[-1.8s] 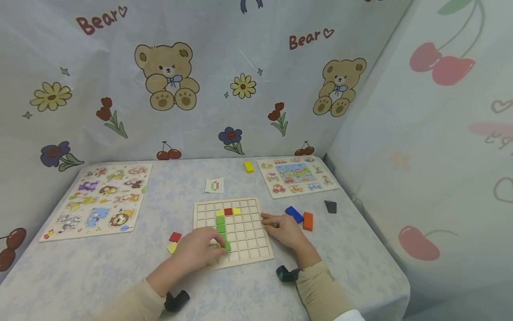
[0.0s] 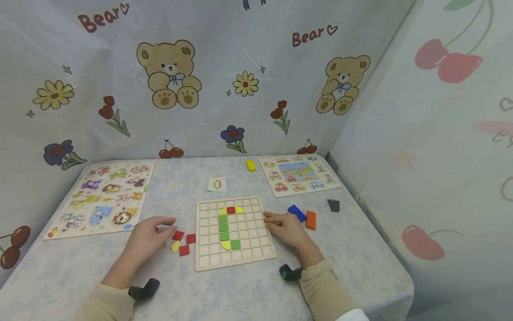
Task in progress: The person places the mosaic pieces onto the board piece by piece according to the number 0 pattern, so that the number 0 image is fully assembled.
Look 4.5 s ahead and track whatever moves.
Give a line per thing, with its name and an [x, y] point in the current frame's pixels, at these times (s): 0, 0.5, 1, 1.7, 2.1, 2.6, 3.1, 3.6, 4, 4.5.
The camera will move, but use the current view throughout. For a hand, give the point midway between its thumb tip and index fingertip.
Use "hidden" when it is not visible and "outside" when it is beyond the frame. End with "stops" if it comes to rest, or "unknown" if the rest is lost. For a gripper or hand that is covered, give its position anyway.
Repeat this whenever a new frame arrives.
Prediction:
red square mosaic tile: [178, 235] [178, 235] [178, 234] [177, 232] [177, 232] [178, 230] [203, 219] [233, 219] [242, 218] [243, 218]
left hand: [179, 226] [181, 233] [180, 235] [180, 235] [180, 235] [181, 233] [206, 222] [236, 221] [244, 221] [245, 219]

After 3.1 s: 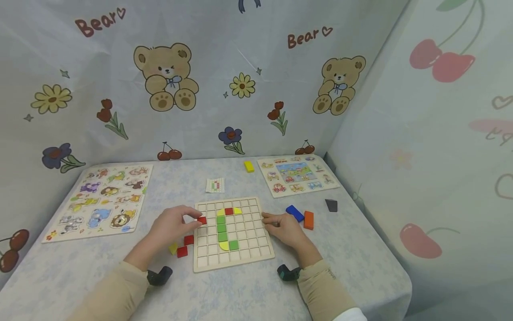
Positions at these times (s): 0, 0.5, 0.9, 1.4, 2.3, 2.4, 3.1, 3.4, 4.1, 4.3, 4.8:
red square mosaic tile: [201, 220] [230, 220] [240, 219] stops
red square mosaic tile: [182, 251] [182, 251] [182, 251] [182, 251] [182, 251] [182, 251] [182, 250] [183, 249] [199, 234] [214, 229] [239, 227]
left hand: [204, 223] [234, 222] [242, 221] [243, 220] [189, 246] [188, 248] [186, 251] [187, 250] [202, 235] [217, 231] [242, 230]

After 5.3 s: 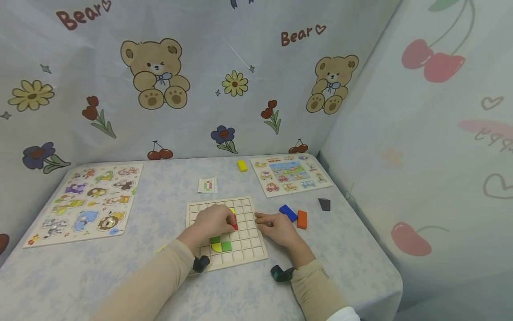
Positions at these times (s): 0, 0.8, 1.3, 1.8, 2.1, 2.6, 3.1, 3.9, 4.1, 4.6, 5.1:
red square mosaic tile: [181, 242] [181, 242] [180, 241] [181, 241] [179, 240] [189, 239] [224, 236] [237, 236] stops
left hand: [237, 231] [183, 235] [183, 244] [183, 243] [183, 242] [192, 242] [227, 240] [238, 240] [222, 237] [170, 245] [168, 252]

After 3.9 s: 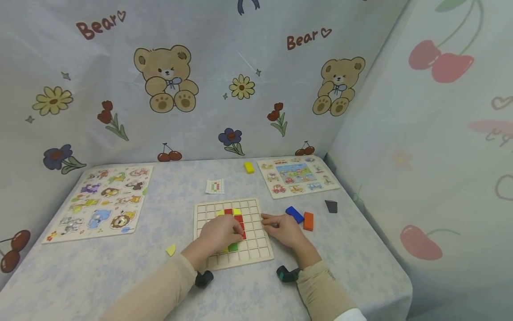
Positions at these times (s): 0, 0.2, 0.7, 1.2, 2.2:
yellow quarter-circle mosaic tile: [171, 250] [171, 249] [171, 247] [171, 246] [212, 245]
left hand: [244, 240] [229, 236] [178, 243] [176, 250] [217, 247]

